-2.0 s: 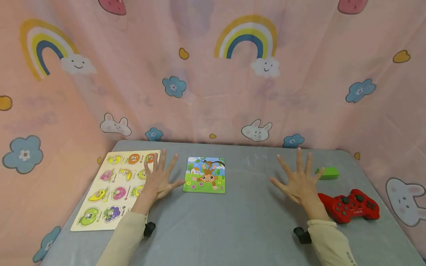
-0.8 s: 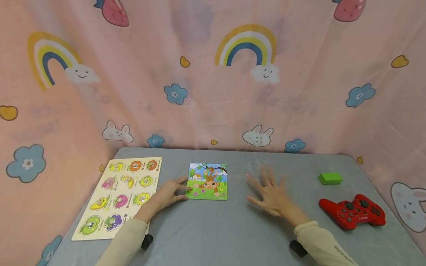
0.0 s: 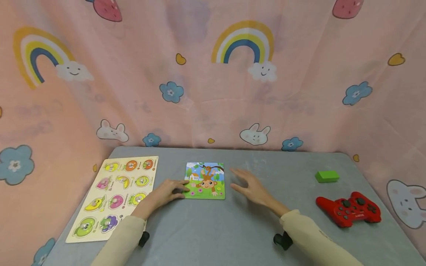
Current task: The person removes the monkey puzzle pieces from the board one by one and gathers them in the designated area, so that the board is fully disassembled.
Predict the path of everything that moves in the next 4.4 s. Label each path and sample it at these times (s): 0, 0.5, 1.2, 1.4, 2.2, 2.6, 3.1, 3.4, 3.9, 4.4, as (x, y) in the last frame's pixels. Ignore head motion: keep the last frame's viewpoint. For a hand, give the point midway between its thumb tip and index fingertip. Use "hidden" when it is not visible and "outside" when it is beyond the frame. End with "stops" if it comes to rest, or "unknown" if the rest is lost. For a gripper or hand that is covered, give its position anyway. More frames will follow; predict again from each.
right hand: (235, 176) (220, 174) (206, 168) (205, 168) (202, 169) (199, 170) (197, 170) stops

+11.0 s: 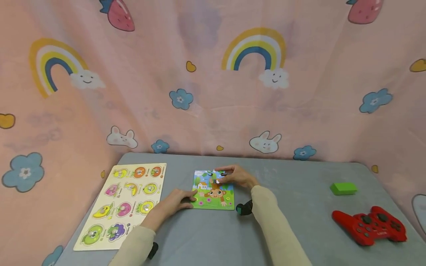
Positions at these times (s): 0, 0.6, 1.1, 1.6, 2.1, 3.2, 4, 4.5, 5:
jigsaw piece with sky and tree: (218, 176) (238, 177) (246, 177) stops
right hand: (222, 175) (242, 177) (251, 177) (253, 175) (255, 176) (254, 177) (246, 171) (229, 175) (224, 178)

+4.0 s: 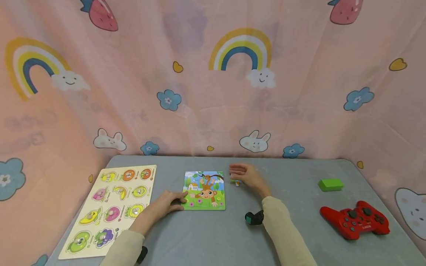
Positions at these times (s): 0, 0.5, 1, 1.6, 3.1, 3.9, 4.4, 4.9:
right hand: (236, 171) (220, 175) (215, 178) (213, 178) (211, 179) (212, 178) (217, 176) (220, 176)

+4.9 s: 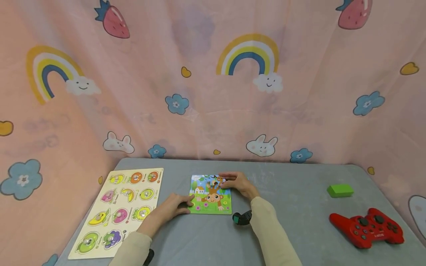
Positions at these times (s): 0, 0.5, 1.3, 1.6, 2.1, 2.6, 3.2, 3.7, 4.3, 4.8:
jigsaw piece with monkey legs: (215, 182) (220, 182) (236, 179) (244, 180) (256, 180) (261, 182) stops
right hand: (226, 180) (231, 179) (245, 179) (253, 179) (266, 179) (271, 180) stops

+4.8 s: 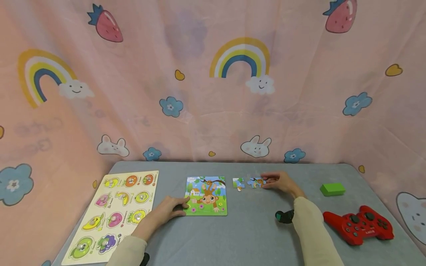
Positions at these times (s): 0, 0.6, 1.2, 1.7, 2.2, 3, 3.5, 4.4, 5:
right hand: (268, 180) (266, 173) (247, 179) (236, 181) (228, 183) (226, 185) (226, 185) (224, 185) (222, 185)

